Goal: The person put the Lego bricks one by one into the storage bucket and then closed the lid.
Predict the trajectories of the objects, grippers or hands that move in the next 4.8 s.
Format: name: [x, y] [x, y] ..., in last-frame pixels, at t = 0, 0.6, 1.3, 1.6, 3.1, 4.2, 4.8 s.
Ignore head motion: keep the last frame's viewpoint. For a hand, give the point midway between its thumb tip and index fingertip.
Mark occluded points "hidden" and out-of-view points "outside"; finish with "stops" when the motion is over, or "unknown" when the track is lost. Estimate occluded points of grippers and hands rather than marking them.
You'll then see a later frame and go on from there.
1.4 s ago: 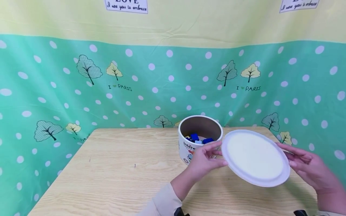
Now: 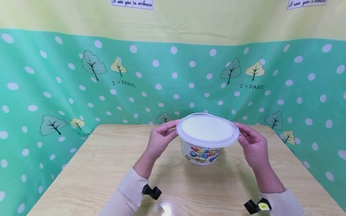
round white bucket lid: [208, 130] [211, 122] [211, 116] [209, 117] [205, 126] stops
left hand: [177, 128] [179, 123] [180, 118] [181, 120] [184, 127] stops
right hand: [238, 131] [242, 126] [241, 121] [238, 120] [224, 129] [220, 129] [221, 130]

